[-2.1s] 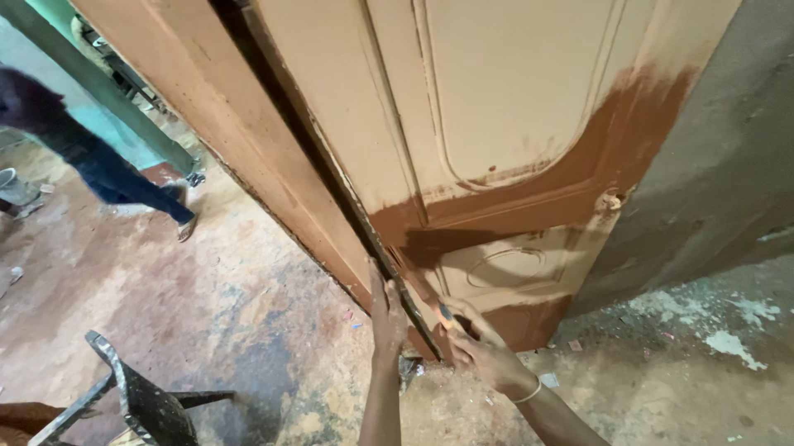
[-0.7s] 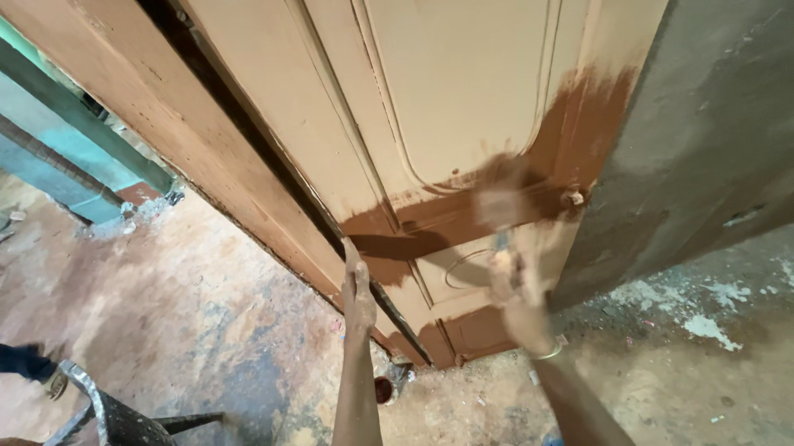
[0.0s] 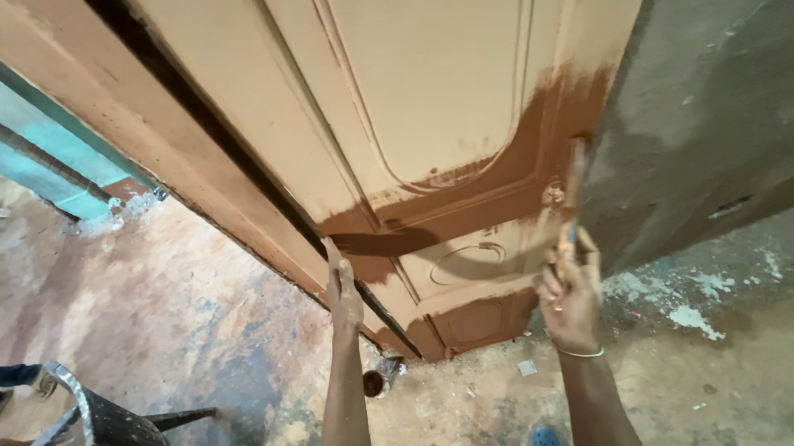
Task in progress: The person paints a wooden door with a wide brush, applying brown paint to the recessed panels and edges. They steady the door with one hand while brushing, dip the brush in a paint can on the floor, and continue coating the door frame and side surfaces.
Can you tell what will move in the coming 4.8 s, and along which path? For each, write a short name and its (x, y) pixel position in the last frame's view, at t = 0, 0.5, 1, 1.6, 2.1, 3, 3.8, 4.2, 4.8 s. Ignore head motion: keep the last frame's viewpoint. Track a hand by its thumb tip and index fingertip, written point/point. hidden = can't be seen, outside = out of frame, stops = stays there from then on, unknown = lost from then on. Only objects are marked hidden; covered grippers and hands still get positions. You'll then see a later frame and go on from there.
wide paintbrush with wooden handle: (572, 211) (544, 208) (544, 200) (509, 196) (489, 183) (513, 230) (574, 111) (503, 226) (518, 206)
left hand: (344, 260)/(330, 238) (435, 234)/(402, 201) (439, 208)/(404, 169) (437, 212)/(408, 171) stops
right hand: (565, 255)/(576, 226) (560, 258)/(549, 220) (553, 210)/(557, 196) (515, 210)/(513, 190) (509, 210)/(489, 198) (525, 249)/(499, 239) (578, 140)/(580, 122) (509, 249)/(504, 242) (519, 226)/(523, 218)

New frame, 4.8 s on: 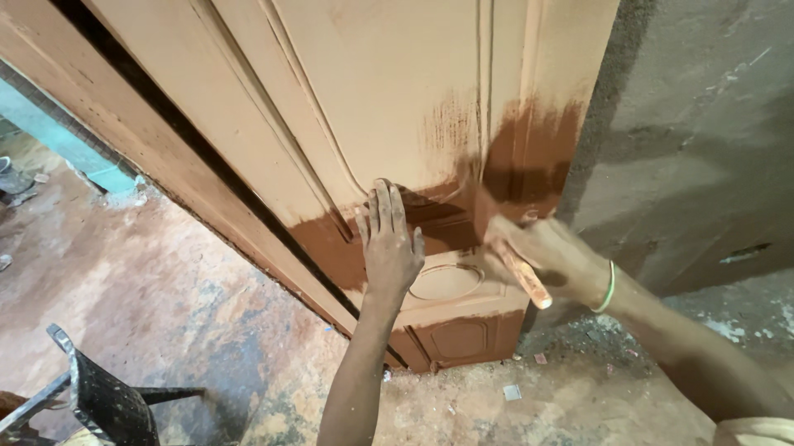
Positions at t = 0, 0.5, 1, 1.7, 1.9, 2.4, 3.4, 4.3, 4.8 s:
wide paintbrush with wooden handle: (494, 230) (525, 162) (534, 171) (536, 143) (496, 176) (527, 140) (465, 247) (486, 207) (582, 170)
right hand: (492, 251)/(498, 243) (503, 205)/(522, 184) (516, 187)/(521, 177) (511, 178)/(528, 164) (490, 211)/(494, 189) (502, 180)/(515, 163) (462, 278)/(463, 264) (486, 240)/(477, 226) (561, 211)/(577, 182)

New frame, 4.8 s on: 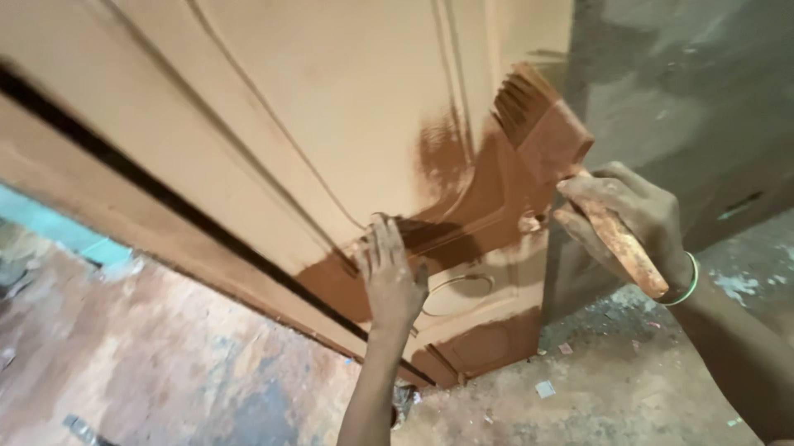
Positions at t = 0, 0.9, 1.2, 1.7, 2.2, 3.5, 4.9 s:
wide paintbrush with wooden handle: (571, 167) (585, 165) (599, 98) (572, 232) (592, 89) (615, 47) (607, 63)
left hand: (425, 264)/(386, 221) (461, 166)/(422, 137) (453, 164)/(417, 140) (449, 172)/(422, 143) (453, 170)/(432, 141) (443, 170)/(423, 140) (443, 171)/(421, 141)
right hand: (559, 210)/(568, 180) (600, 196)/(578, 171) (612, 133)/(602, 95) (571, 248)/(577, 236) (595, 143)/(597, 111) (621, 98)/(614, 71) (594, 128)/(600, 98)

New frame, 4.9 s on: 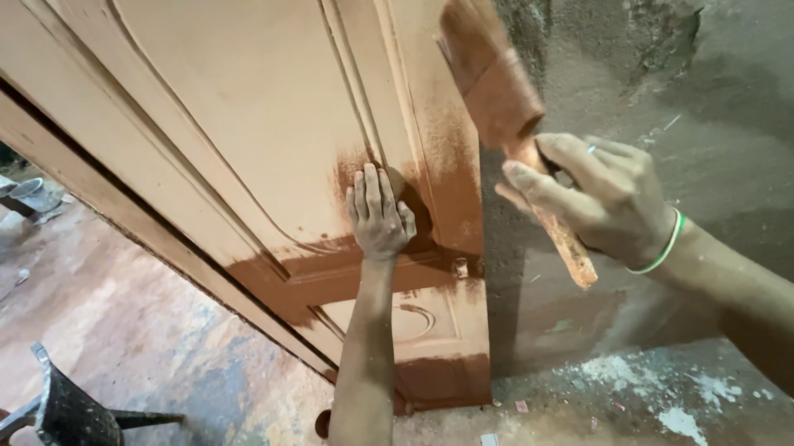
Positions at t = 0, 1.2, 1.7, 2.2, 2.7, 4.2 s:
wide paintbrush with wooden handle: (519, 139) (505, 225) (509, 311) (499, 238) (515, 271) (488, 308)
right hand: (503, 195)/(506, 169) (512, 239)/(491, 220) (507, 328)/(511, 307) (500, 270)/(495, 249) (514, 294)/(514, 275) (478, 319)/(470, 321)

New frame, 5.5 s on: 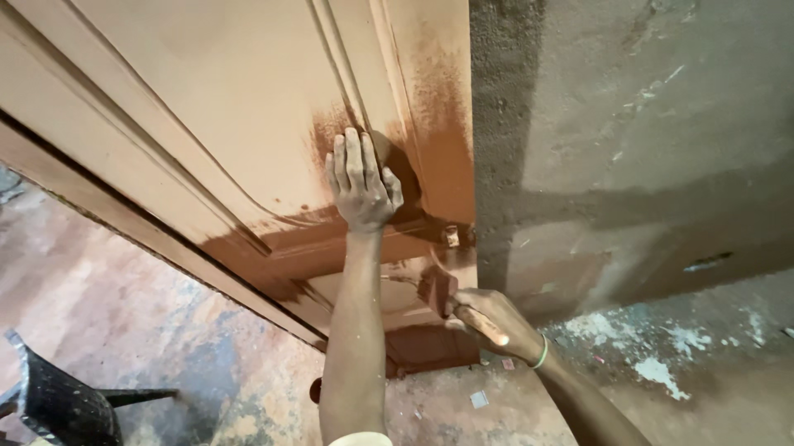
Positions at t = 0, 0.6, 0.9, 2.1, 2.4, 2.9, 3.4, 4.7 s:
wide paintbrush with wooden handle: (455, 305) (492, 294) (500, 279) (491, 302) (494, 327) (465, 329) (387, 343) (318, 388)
left hand: (380, 166)/(363, 133) (382, 166)/(364, 133) (383, 166)/(364, 133) (393, 200)/(367, 170) (395, 201)/(368, 169) (398, 237)/(375, 197) (302, 383)/(264, 359) (317, 398)/(290, 393)
right hand: (445, 318)/(452, 307) (491, 316)/(489, 303) (499, 305)/(495, 291) (491, 319)/(478, 302) (487, 343)/(486, 330) (463, 352)/(462, 339) (389, 360)/(388, 345) (301, 391)/(306, 384)

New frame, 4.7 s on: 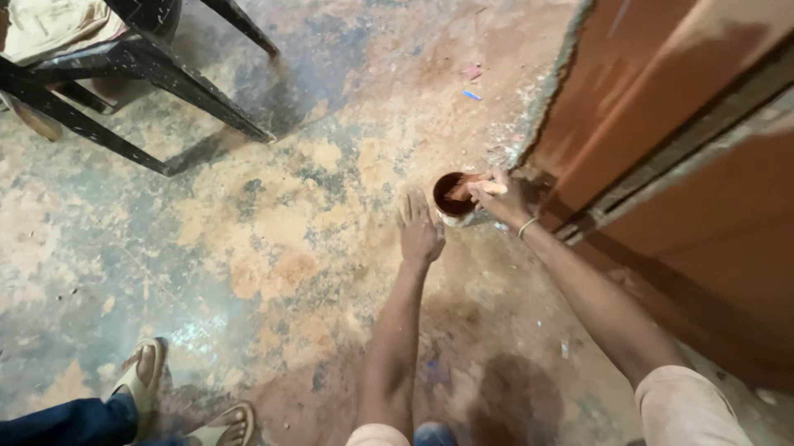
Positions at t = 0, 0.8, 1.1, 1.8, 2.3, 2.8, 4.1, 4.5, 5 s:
wide paintbrush with wooden handle: (474, 188) (456, 186) (459, 187) (539, 226) (714, 264) outside outside outside outside
left hand: (452, 201)/(418, 157) (442, 202)/(439, 183) (440, 200)/(439, 179) (406, 136)/(384, 95) (602, 109)/(588, 24) outside outside outside unknown
right hand: (445, 166)/(457, 163) (440, 180)/(436, 185) (448, 186)/(440, 185) (568, 237)/(549, 224) (746, 344)/(762, 289) outside outside outside outside

